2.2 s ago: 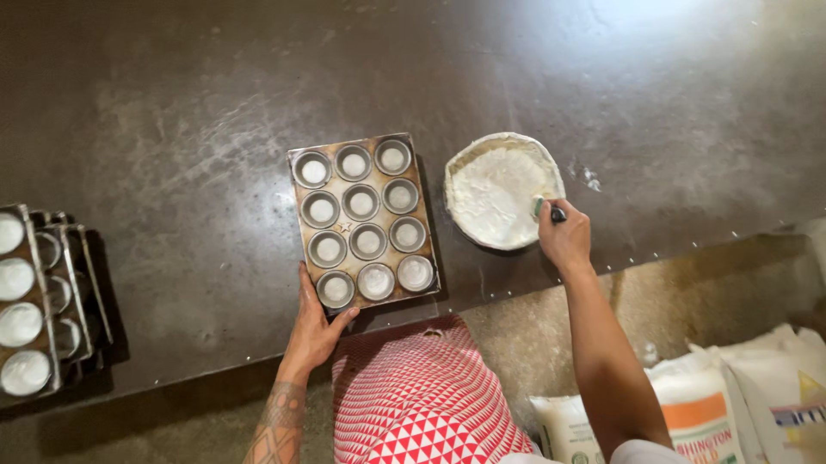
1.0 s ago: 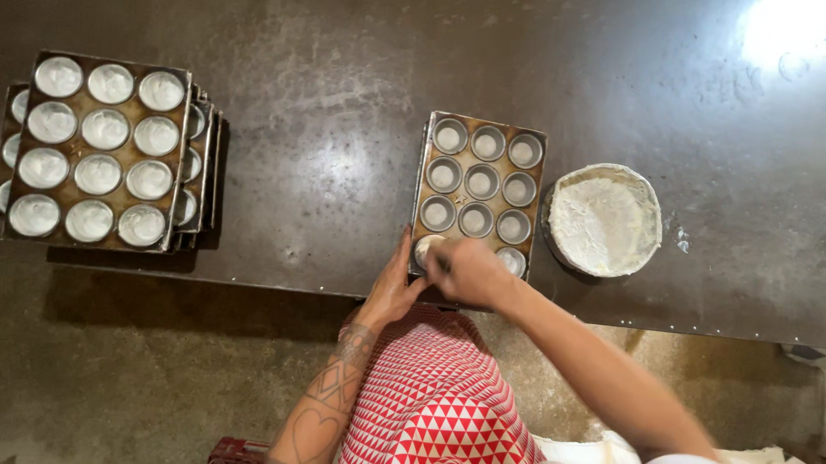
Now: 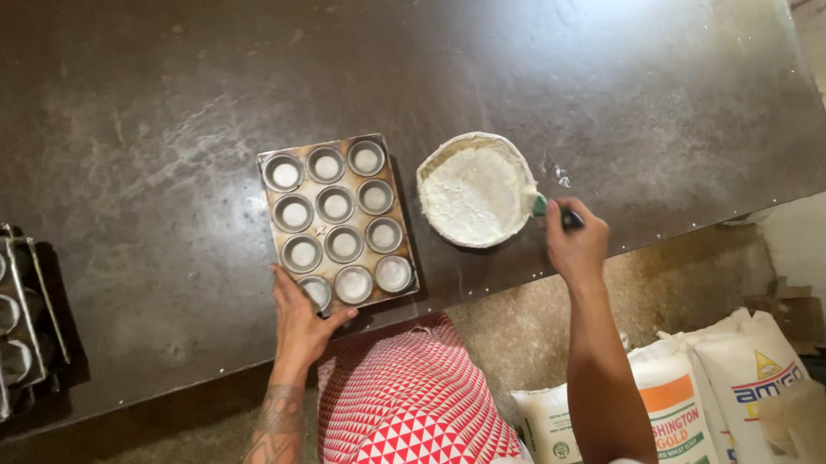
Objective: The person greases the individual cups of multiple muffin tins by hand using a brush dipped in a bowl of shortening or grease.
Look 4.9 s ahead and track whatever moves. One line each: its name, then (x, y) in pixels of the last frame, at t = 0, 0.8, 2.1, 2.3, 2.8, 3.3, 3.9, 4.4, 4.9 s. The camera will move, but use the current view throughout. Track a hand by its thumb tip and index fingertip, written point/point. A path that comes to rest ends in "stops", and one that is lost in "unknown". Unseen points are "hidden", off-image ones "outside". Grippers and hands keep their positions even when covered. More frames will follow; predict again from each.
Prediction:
green-handled pastry brush: (547, 208) (492, 237) (448, 265) (380, 265) (388, 263) (394, 275) (376, 266) (345, 234) (450, 257)
right hand: (551, 203)/(553, 206) (505, 242)/(496, 231) (471, 267)/(457, 260) (399, 265)/(387, 263) (401, 282)/(396, 260) (423, 298)/(394, 293) (397, 294)/(377, 275) (345, 221)/(348, 232) (489, 268)/(462, 252)

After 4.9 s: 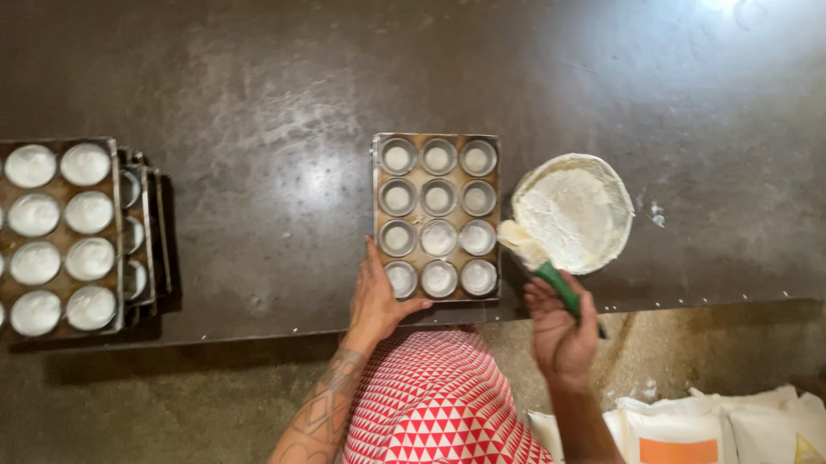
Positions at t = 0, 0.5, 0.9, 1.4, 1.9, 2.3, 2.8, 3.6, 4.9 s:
green-handled pastry brush: (547, 272) (612, 217) (628, 218) (428, 259) (416, 223) (544, 265) (625, 225) (563, 240) (610, 246)
right hand: (588, 292)/(561, 270) (607, 231)/(611, 216) (665, 224)/(642, 219) (457, 288)/(427, 271) (427, 202)/(417, 215) (578, 270)/(558, 260) (623, 235)/(629, 227) (591, 247)/(581, 236) (611, 258)/(616, 246)

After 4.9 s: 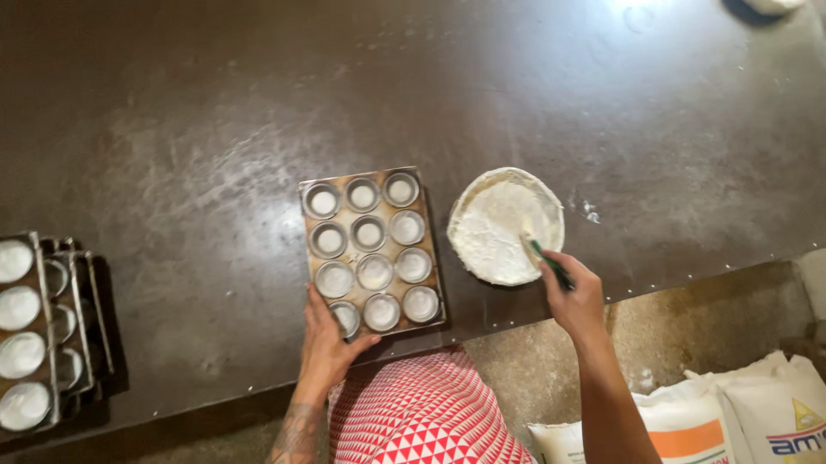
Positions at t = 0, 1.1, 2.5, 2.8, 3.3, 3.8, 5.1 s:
green-handled pastry brush: (539, 253) (536, 229) (519, 246) (522, 231) (532, 217) (374, 277) (539, 283)
right hand: (542, 264)/(546, 251) (573, 229)/(554, 228) (543, 255)/(531, 242) (532, 248)/(529, 232) (547, 213)/(541, 214) (402, 299)/(384, 276) (557, 288)/(551, 281)

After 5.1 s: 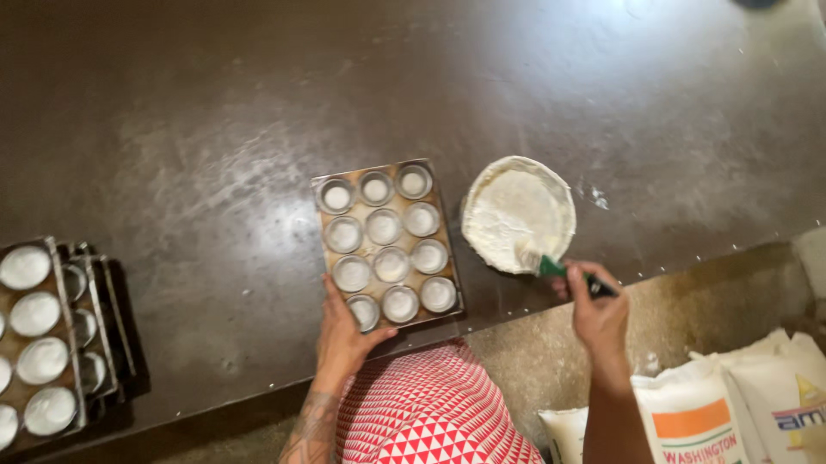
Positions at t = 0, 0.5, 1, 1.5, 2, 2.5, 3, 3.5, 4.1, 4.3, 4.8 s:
green-handled pastry brush: (554, 267) (512, 233) (499, 219) (422, 182) (498, 194) (516, 212) (526, 223) (388, 200) (473, 203) (533, 232) (527, 203)
right hand: (572, 270)/(565, 264) (517, 235)/(511, 237) (519, 231)/(514, 215) (410, 193)/(421, 189) (534, 201)/(505, 194) (532, 210)/(521, 211) (549, 226)/(538, 220) (383, 210)/(385, 203) (523, 200)/(484, 195) (569, 234)/(547, 227) (534, 223)/(527, 207)

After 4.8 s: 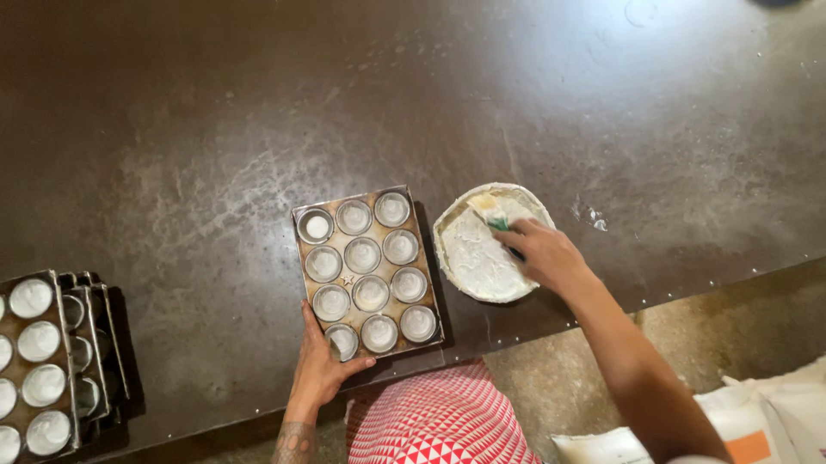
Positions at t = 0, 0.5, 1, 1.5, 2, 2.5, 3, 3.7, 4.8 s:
green-handled pastry brush: (499, 224) (496, 224) (349, 265) (315, 203) (441, 282) (436, 300) (451, 291) (492, 234) (424, 283)
twelve-cup metal muffin tin: (366, 275) (366, 275) (366, 275) (366, 275) (366, 275) (379, 257) (355, 256) (86, 359) (27, 366)
left hand: (375, 362)/(297, 303) (377, 363)/(302, 300) (374, 363)/(294, 304) (371, 360)/(296, 298) (372, 360)/(298, 297) (350, 346)/(333, 320) (307, 338)/(310, 316) (141, 462)/(120, 444) (125, 432)/(85, 448)
right hand: (507, 245)/(499, 228) (495, 236)/(489, 224) (376, 291)/(357, 271) (305, 176)/(321, 192) (478, 284)/(454, 277) (465, 294)/(445, 292) (491, 283)/(458, 284) (534, 228)/(506, 225) (459, 285)/(445, 277)

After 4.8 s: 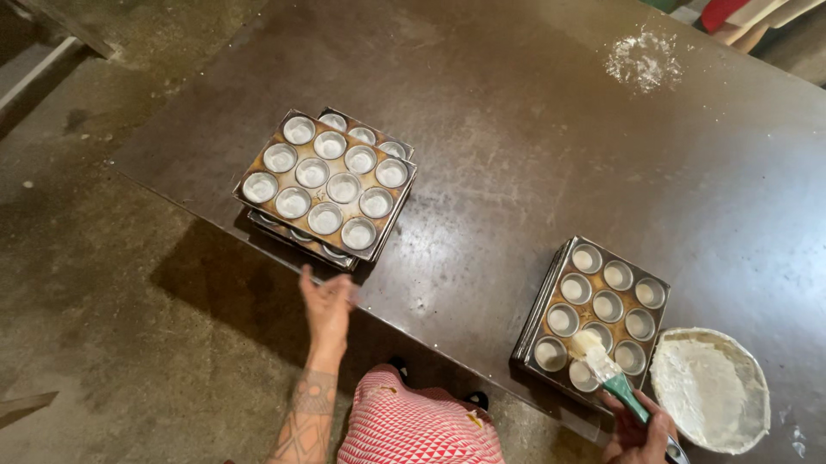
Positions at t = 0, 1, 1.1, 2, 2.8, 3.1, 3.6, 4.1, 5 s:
green-handled pastry brush: (618, 385) (608, 427) (630, 448) outside outside (761, 453) (721, 402) outside outside
left hand: (347, 280)/(304, 263) (312, 262)/(267, 259) (374, 286)/(342, 263) (546, 407)/(520, 319) (542, 413)/(513, 323) (546, 409)/(524, 322) (550, 416)/(531, 325) (542, 406)/(525, 318) (542, 404)/(520, 317)
right hand: (664, 415)/(639, 398) outside/(628, 438) outside/(643, 461) outside outside (768, 453)/(763, 451) (747, 411)/(725, 406) outside outside

